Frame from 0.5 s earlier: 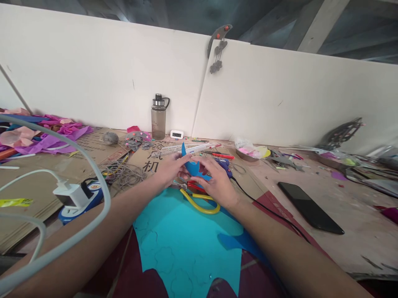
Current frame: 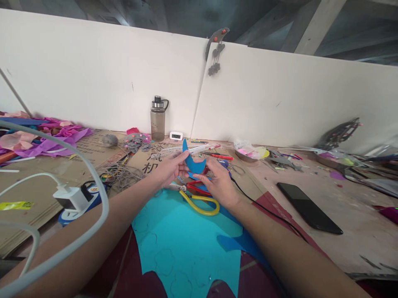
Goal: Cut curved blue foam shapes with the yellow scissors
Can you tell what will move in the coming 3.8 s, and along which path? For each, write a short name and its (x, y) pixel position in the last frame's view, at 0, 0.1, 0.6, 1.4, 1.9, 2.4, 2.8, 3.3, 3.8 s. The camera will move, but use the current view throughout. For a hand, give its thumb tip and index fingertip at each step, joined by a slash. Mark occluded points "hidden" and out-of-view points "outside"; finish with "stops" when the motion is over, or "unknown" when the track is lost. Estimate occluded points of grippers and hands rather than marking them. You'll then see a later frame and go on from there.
blue foam crescent: (193, 165) (193, 163) (195, 158) (196, 158) (194, 159) (195, 160) (191, 158) (188, 152) (196, 160)
left hand: (190, 151)/(192, 156) (191, 155)/(191, 157) (192, 155)/(188, 158) (193, 155)/(190, 159) (192, 156)/(190, 162) (192, 156)/(188, 164) (189, 153)/(187, 159) (186, 154)/(189, 156) (188, 165)/(198, 160)
right hand: (194, 173)/(193, 162) (194, 172)/(195, 161) (198, 166)/(202, 155) (205, 161)/(205, 163) (199, 163)/(201, 162) (198, 164)/(203, 168) (195, 166)/(200, 169) (203, 160)/(203, 161) unknown

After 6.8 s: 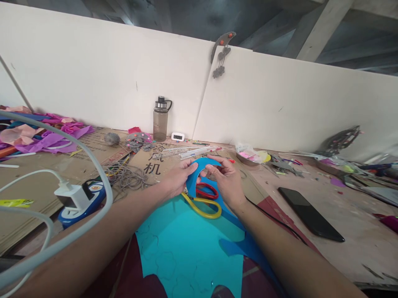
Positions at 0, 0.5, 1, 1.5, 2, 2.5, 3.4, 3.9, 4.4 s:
blue foam crescent: (197, 167) (195, 165) (197, 167) (197, 167) (200, 169) (203, 170) (180, 158) (163, 158) (168, 159)
left hand: (203, 161)/(201, 167) (200, 158)/(197, 164) (200, 162)/(200, 167) (193, 155)/(205, 169) (196, 162)/(205, 167) (203, 174)/(205, 166) (184, 149)/(184, 149) (161, 165)/(163, 160) (166, 167)/(168, 161)
right hand: (207, 164)/(206, 156) (217, 160)/(214, 157) (203, 168)/(203, 155) (206, 164)/(205, 154) (209, 166)/(208, 153) (209, 164)/(209, 151) (200, 173)/(201, 168) (199, 178)/(202, 173) (206, 172)/(209, 177)

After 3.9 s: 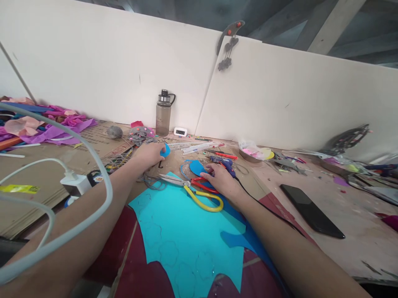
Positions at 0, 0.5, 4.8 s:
blue foam crescent: (165, 151) (171, 153) (175, 146)
blue foam sheet with cutouts: (246, 238) (248, 240) (216, 185)
metal bowl with bagged craft supplies: (255, 152) (255, 152) (234, 137)
left hand: (163, 159)/(165, 154) (168, 161)/(170, 155) (200, 142)/(198, 148)
right hand: (201, 173)/(204, 168) (208, 167)/(211, 171) (245, 138)/(242, 141)

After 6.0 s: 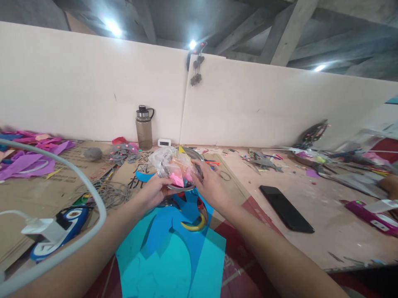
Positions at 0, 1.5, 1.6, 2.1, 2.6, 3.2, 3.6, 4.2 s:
metal bowl with bagged craft supplies: (177, 169) (183, 171) (182, 171) (181, 172) (184, 173) (177, 169) (177, 169) (167, 160)
small teal-tipped tool: hidden hidden hidden hidden hidden hidden (187, 189) (203, 165)
left hand: (177, 183)/(178, 172) (176, 187)/(179, 178) (175, 187)/(180, 180) (176, 188)/(180, 179) (176, 187)/(181, 179) (174, 182)/(177, 176) (174, 183)/(176, 178) (166, 173)/(164, 168)
right hand: (194, 173)/(190, 162) (199, 171)/(189, 161) (201, 170)/(192, 161) (200, 168)/(198, 170) (195, 172)/(202, 151) (185, 195)/(183, 189) (189, 188)/(188, 191) (207, 161)/(210, 163)

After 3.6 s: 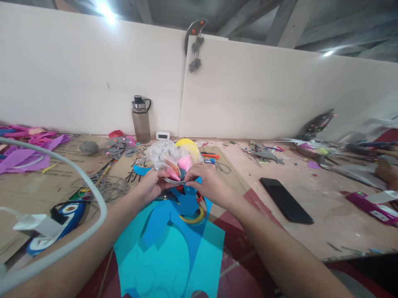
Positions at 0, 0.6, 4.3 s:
metal bowl with bagged craft supplies: (175, 162) (164, 153) (165, 152)
small teal-tipped tool: (185, 182) (201, 158) hidden
left hand: (171, 177)/(173, 171) (163, 166)/(161, 161) (162, 165)/(160, 161)
right hand: (187, 181)/(186, 185) (206, 154)/(208, 156) unknown

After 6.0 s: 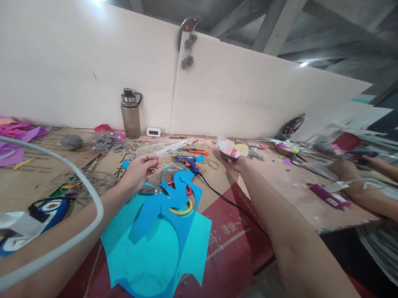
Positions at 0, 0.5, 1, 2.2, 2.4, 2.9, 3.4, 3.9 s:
blue foam sheet with cutouts: (166, 209) (166, 209) (166, 209) (166, 209) (168, 207) (169, 209) (173, 196) (167, 197)
left hand: (160, 161)/(158, 159) (161, 160)/(158, 159) (161, 160)/(158, 159) (171, 174)/(172, 172) (170, 176)/(173, 178) (177, 186)/(177, 188) (133, 141)/(133, 145) (177, 165)/(178, 169)

